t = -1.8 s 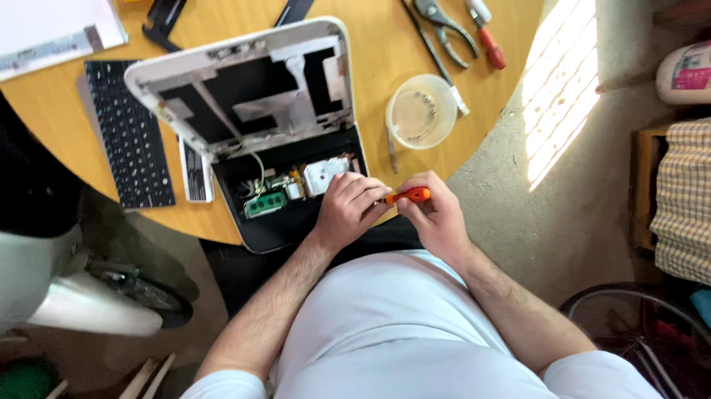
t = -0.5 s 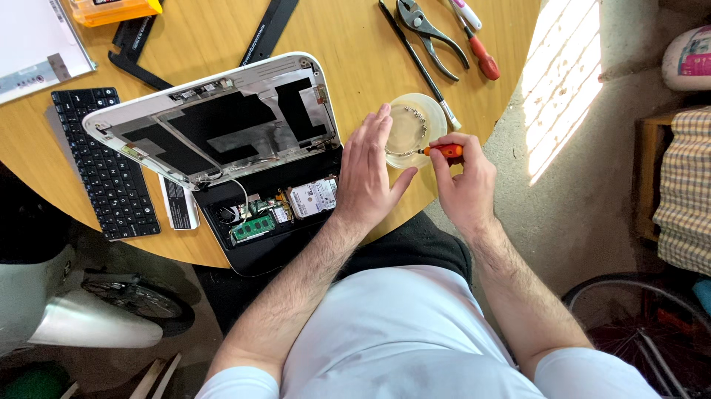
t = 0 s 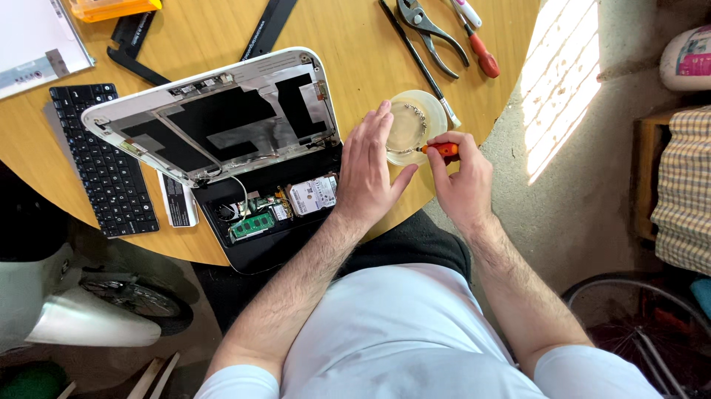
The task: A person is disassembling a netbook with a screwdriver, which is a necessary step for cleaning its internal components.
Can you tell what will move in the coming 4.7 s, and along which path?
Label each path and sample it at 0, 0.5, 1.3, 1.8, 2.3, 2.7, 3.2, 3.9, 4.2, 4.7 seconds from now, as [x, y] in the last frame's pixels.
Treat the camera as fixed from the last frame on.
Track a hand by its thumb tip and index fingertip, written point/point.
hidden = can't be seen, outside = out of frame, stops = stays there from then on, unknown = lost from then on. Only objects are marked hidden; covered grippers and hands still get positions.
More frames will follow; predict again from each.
orange-handled screwdriver: [437, 150] [458, 156] [472, 143] [478, 142] [455, 174] [395, 242] [374, 277] [363, 286] stops
left hand: [418, 162]/[389, 115] [395, 182]/[383, 165] [419, 149]/[401, 115] [419, 147]/[403, 119] [396, 180]/[377, 160] [353, 258]/[332, 238] [331, 277]/[312, 257] [320, 277]/[306, 261] stops
right hand: [431, 147]/[436, 142] [461, 152]/[469, 142] [484, 139]/[490, 129] [490, 139]/[497, 128] [460, 171]/[471, 160] [398, 243]/[404, 231] [376, 285]/[382, 273] [367, 294]/[374, 283] stops

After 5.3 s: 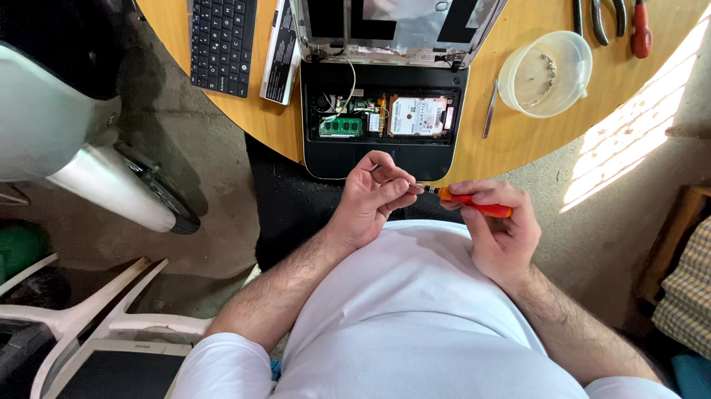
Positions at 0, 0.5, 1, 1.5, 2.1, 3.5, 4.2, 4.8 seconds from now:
orange-handled screwdriver: [469, 201] [470, 202] [464, 200] [465, 198] [468, 164] [411, 94] stops
left hand: [404, 183]/[390, 167] [406, 184]/[392, 167] [409, 181]/[395, 167] [409, 181]/[393, 165] [397, 163]/[385, 165] [400, 99]/[378, 66] [397, 97]/[366, 61] [398, 97]/[367, 60]
right hand: [469, 207]/[480, 199] [467, 206]/[481, 200] [460, 201]/[473, 199] [464, 198]/[476, 197] [471, 165]/[481, 167] [407, 94]/[410, 85] stops

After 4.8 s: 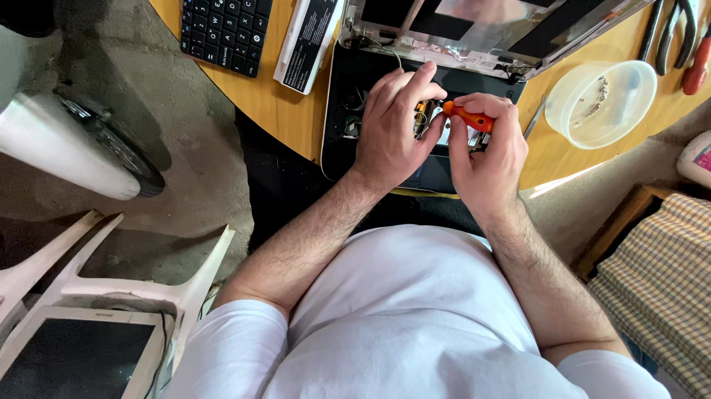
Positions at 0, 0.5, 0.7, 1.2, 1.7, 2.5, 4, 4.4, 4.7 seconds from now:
orange-handled screwdriver: [465, 114] [463, 115] [462, 116] [460, 114] [456, 115] [456, 117] [454, 116] [457, 116] [497, 110]
right hand: [461, 114]/[468, 110] [460, 114]/[466, 110] [457, 116]/[465, 111] [455, 115]/[461, 105] [458, 116]/[460, 112] [457, 117]/[459, 112] [458, 117]/[459, 114] [463, 115]/[465, 114] [516, 105]/[525, 102]

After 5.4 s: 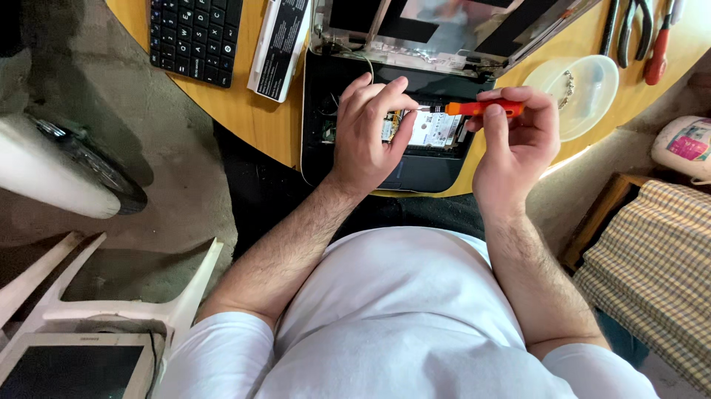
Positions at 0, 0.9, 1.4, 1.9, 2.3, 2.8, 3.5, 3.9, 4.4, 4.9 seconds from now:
orange-handled screwdriver: [474, 109] [467, 118] [464, 120] [462, 121] [450, 113] [438, 111] stops
right hand: [496, 103]/[505, 100] [477, 117]/[494, 109] [472, 120]/[490, 112] [467, 122]/[486, 113] [455, 111]/[465, 106] [443, 110]/[451, 104] [441, 111]/[448, 102] [439, 110]/[444, 106] stops

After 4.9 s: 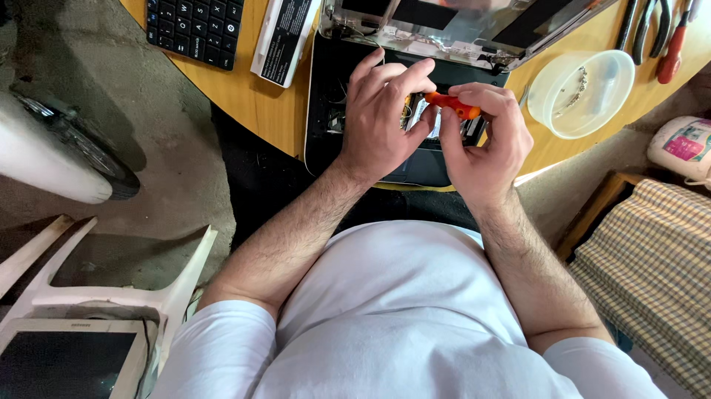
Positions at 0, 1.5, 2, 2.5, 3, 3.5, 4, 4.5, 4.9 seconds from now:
orange-handled screwdriver: [449, 103] [446, 104] [443, 105] [442, 104] [443, 105] [442, 106] [440, 109] [442, 110] [493, 106]
right hand: [453, 103]/[462, 100] [456, 107]/[458, 103] [451, 108]/[453, 105] [451, 108]/[455, 104] [450, 108]/[456, 104] [449, 112]/[458, 106] [451, 112]/[449, 113] [454, 114]/[452, 114] [518, 107]/[530, 98]

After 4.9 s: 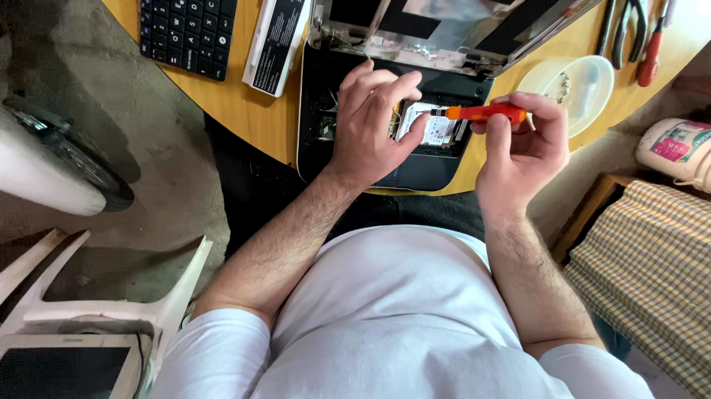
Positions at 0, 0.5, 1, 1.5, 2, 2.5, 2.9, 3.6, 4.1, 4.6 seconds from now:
orange-handled screwdriver: [478, 113] [478, 111] [482, 114] [480, 114] [479, 113] [474, 117] [471, 115] [459, 115] [441, 114] [438, 114]
right hand: [501, 114]/[512, 104] [503, 112]/[516, 104] [498, 111]/[512, 97] [501, 112]/[510, 95] [497, 110]/[508, 96] [489, 117]/[501, 105] [476, 122]/[491, 101] [449, 117]/[470, 97] [429, 114]/[444, 98] [427, 114]/[439, 99]

